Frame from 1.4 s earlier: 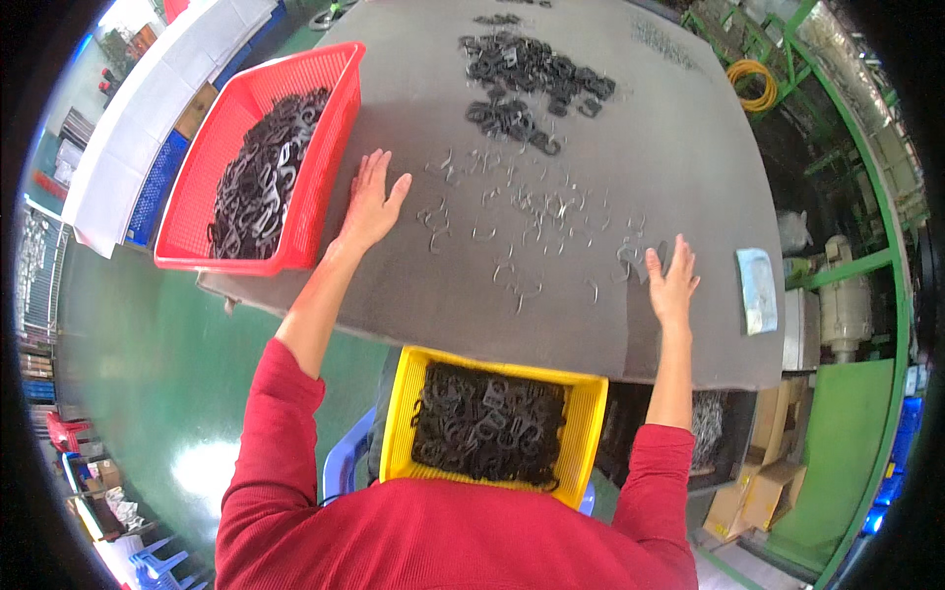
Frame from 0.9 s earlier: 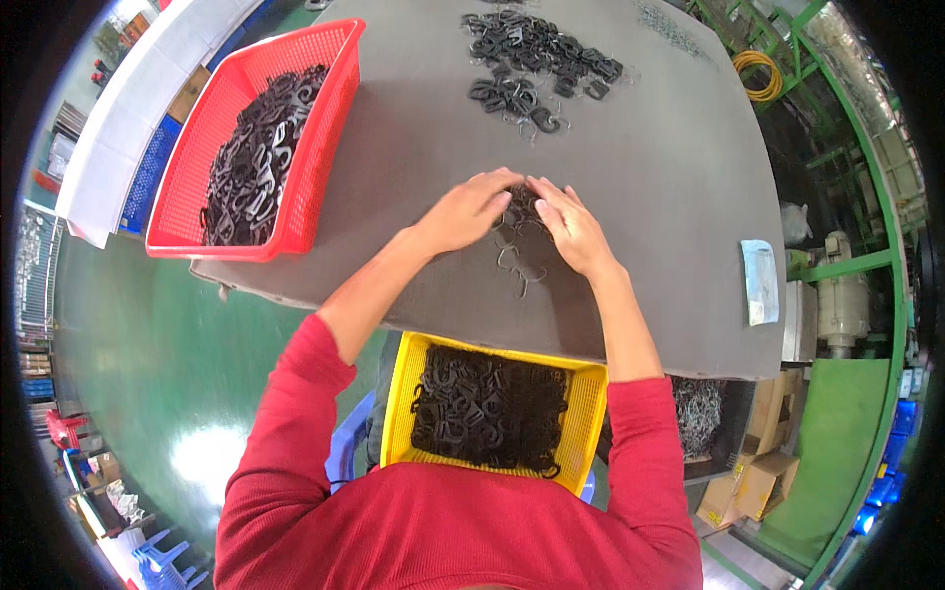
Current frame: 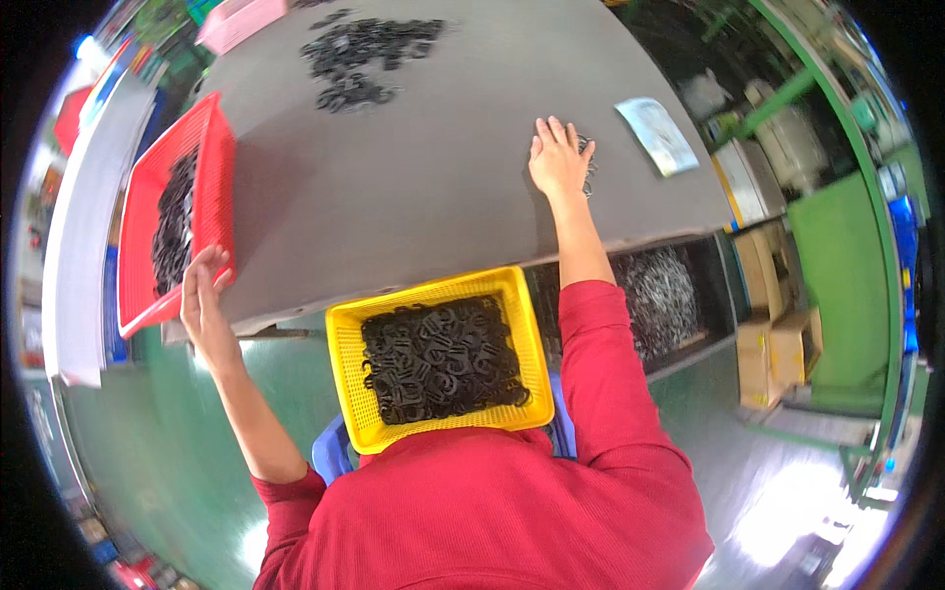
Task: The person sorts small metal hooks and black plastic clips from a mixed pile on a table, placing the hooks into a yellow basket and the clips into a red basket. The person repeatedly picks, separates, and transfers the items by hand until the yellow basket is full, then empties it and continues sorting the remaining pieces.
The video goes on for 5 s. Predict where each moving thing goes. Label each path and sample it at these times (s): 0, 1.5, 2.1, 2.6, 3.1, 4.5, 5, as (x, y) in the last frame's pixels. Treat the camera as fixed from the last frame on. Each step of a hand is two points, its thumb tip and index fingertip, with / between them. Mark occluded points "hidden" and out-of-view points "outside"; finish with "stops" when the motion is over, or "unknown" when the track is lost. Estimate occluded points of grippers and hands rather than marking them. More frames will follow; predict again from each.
bunch of black plastic clips: (354, 94) (351, 100) (360, 200) (363, 200) (338, 206) (395, 247) (408, 262)
left hand: (197, 268)/(209, 249) (329, 90)/(330, 89) (319, 200)/(315, 189) (348, 205)/(342, 195) (332, 165)/(339, 160) (366, 209)/(366, 183) (408, 231)/(409, 199)
right hand: (538, 142)/(542, 124) (346, 101)/(342, 78) (493, 114)/(494, 89) (385, 202)/(376, 170) (395, 193)/(401, 185) (450, 221)/(428, 195) (415, 222)/(421, 183)

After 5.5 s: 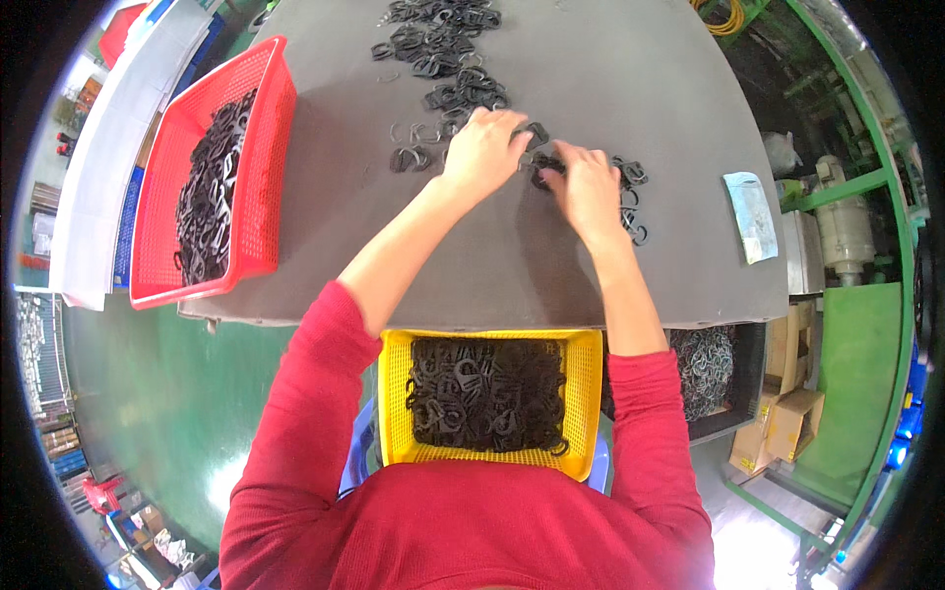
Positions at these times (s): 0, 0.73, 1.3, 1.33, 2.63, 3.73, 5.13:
black plastic clip: hidden (589, 140) (663, 198) (662, 200) (572, 296) hidden hidden
left hand: (527, 144)/(522, 125) (497, 128)/(494, 129) (521, 137)/(512, 124) (519, 128)/(514, 124) (472, 263)/(475, 248) (418, 152)/(418, 135) (508, 61)/(478, 53)
right hand: (551, 177)/(557, 152) (588, 140)/(594, 141) (663, 188)/(660, 178) (666, 190)/(662, 180) (580, 307)/(583, 287) (485, 272)/(487, 253) (546, 117)/(560, 124)

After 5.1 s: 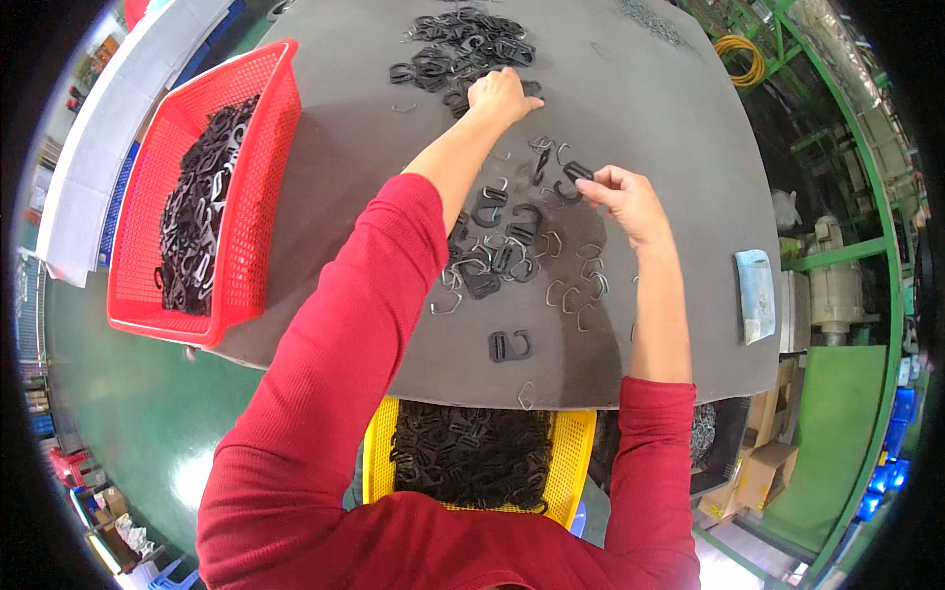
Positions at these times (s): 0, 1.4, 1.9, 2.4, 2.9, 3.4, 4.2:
black plastic clip: (573, 180) (556, 107) (498, 437) hidden hidden hidden hidden
black plastic clip: (509, 345) (509, 345) (509, 345) (518, 330) (444, 254) (373, 182) (371, 180)
left hand: (541, 104)/(510, 88) (465, 121)/(438, 92) (445, 438)/(445, 414) (515, 347)/(520, 325) (473, 213)/(444, 205) (368, 136)/(391, 145) (376, 175)/(390, 172)
right hand: (579, 183)/(590, 190) (555, 120)/(559, 100) (504, 450)/(494, 425) (554, 257)/(562, 243) (512, 214)/(537, 181) (499, 184)/(521, 186) (497, 175)/(510, 158)

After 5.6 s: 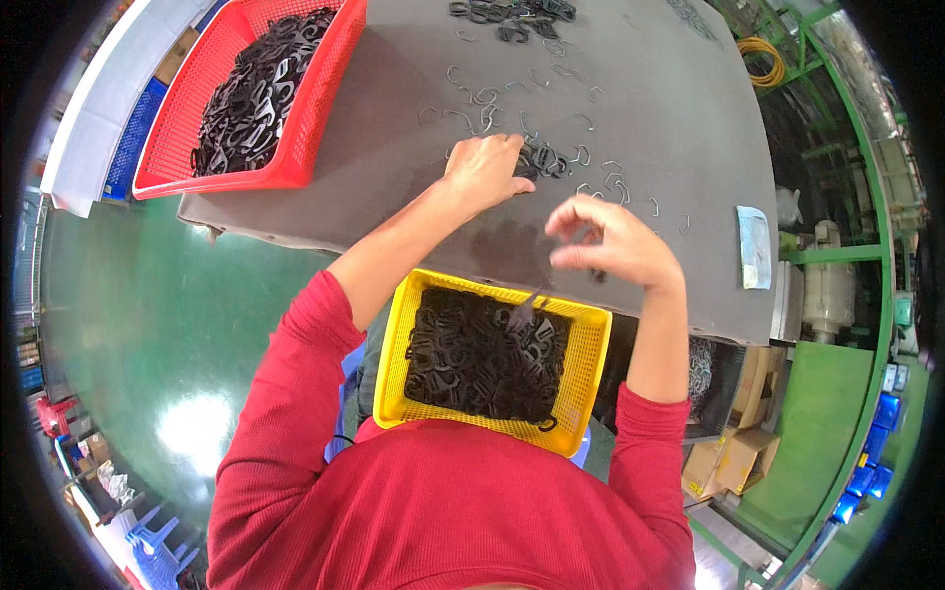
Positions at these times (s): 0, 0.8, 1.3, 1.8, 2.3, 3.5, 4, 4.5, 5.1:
pile of black clips and metal hooks: (514, 15) (514, 15) (514, 15) (514, 15) (514, 15) (514, 15) (514, 15) (523, 44) (565, 136)
bunch of small metal hooks: (539, 133) (539, 133) (539, 133) (521, 145) (548, 159) hidden hidden hidden hidden
left hand: (533, 179)/(515, 148) (471, 94)/(469, 97) (413, 124)/(385, 93) (504, 77)/(493, 49) (460, 130)/(437, 97) (327, 195)/(339, 177) (453, 14)/(428, 1) (523, 20)/(517, 13) (526, 161)/(533, 135)
right hand: (559, 242)/(565, 221) (604, 155)/(614, 147) (679, 209)/(706, 203) (535, 81)/(539, 57) (626, 205)/(655, 189) (719, 341)/(727, 332) (624, 84)/(641, 76) (529, 26)/(532, 17) (669, 161)/(668, 153)

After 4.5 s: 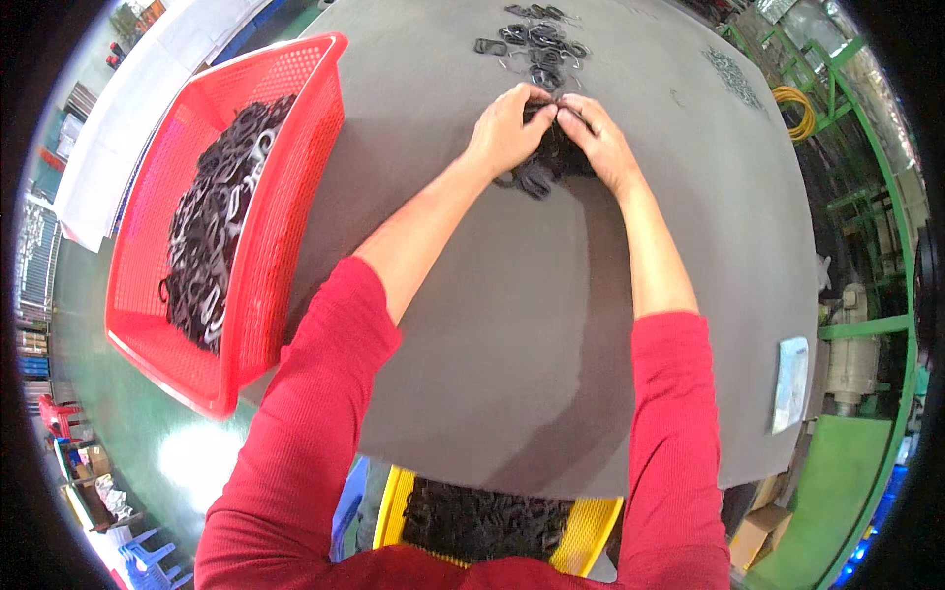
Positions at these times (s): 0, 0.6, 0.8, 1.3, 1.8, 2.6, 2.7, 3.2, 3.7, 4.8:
pile of black clips and metal hooks: (549, 147) (598, 367) stops
black plastic clip: hidden hidden hidden hidden hidden hidden (487, 282) (506, 244) (464, 240) (490, 467)
black plastic clip: hidden hidden hidden hidden hidden hidden hidden (599, 243) (547, 225) (595, 450)
left hand: (549, 107)/(541, 94) (542, 355)/(556, 325) (537, 401)/(555, 373) (464, 339)/(452, 303) (472, 368)/(479, 331) (525, 297)/(533, 266) (504, 284)/(501, 255) (502, 248)/(501, 243) (459, 221)/(481, 196) (511, 479)/(509, 452)
right hand: (557, 119)/(560, 100) (720, 324)/(720, 311) (734, 368)/(736, 348) (553, 366)/(575, 340) (649, 371)/(658, 341) (605, 359)/(604, 336) (636, 335)/(635, 312) (601, 247)/(607, 226) (536, 222)/(567, 206) (571, 485)/(585, 447)

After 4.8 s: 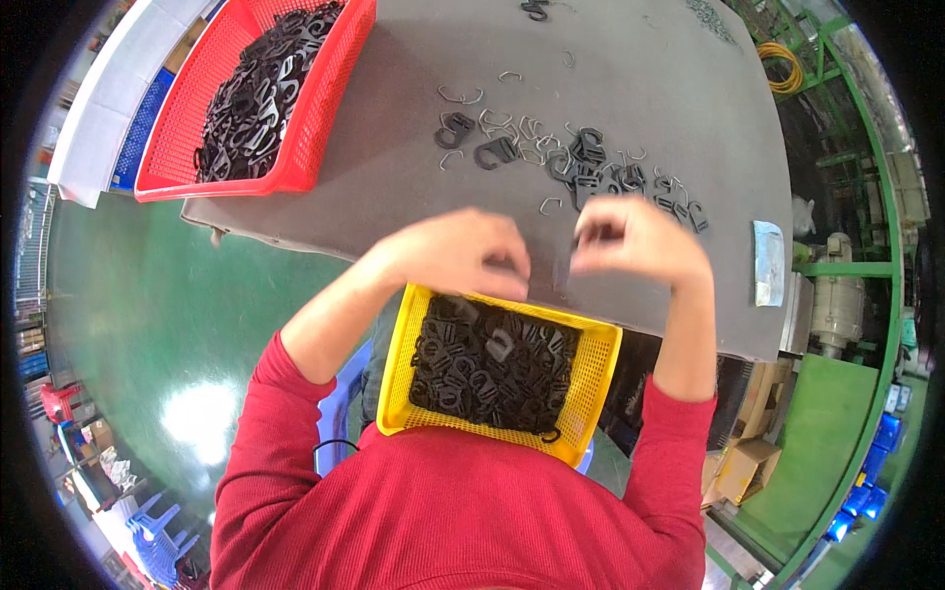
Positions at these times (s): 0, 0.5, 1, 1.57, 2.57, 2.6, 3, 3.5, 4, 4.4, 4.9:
black plastic clip: (453, 130) (453, 130) (453, 130) (453, 130) (453, 100) (452, 105) hidden hidden hidden hidden hidden
black plastic clip: hidden hidden hidden (608, 192) (596, 150) (602, 152) hidden hidden hidden hidden hidden
black plastic clip: hidden hidden hidden hidden (529, 226) (529, 226) (533, 217) (511, 214) (532, 160) (600, 183) hidden
left hand: (522, 271)/(518, 254) (495, 106)/(498, 114) (543, 168)/(528, 158) (562, 199)/(554, 169) (448, 93)/(454, 88) (449, 93)/(458, 91) (537, 224)/(541, 190) (520, 215)/(515, 192) (565, 130)/(565, 143) (639, 168)/(634, 175) (640, 227)/(638, 201)
right hand: (577, 267)/(585, 241) (606, 114)/(604, 102) (556, 146)/(569, 133) (605, 209)/(614, 182) (593, 149)/(593, 151) (600, 151)/(600, 152) (657, 176)/(665, 175) (645, 207)/(655, 206) (669, 191)/(676, 185) (696, 206)/(700, 198) (679, 213)/(695, 208)

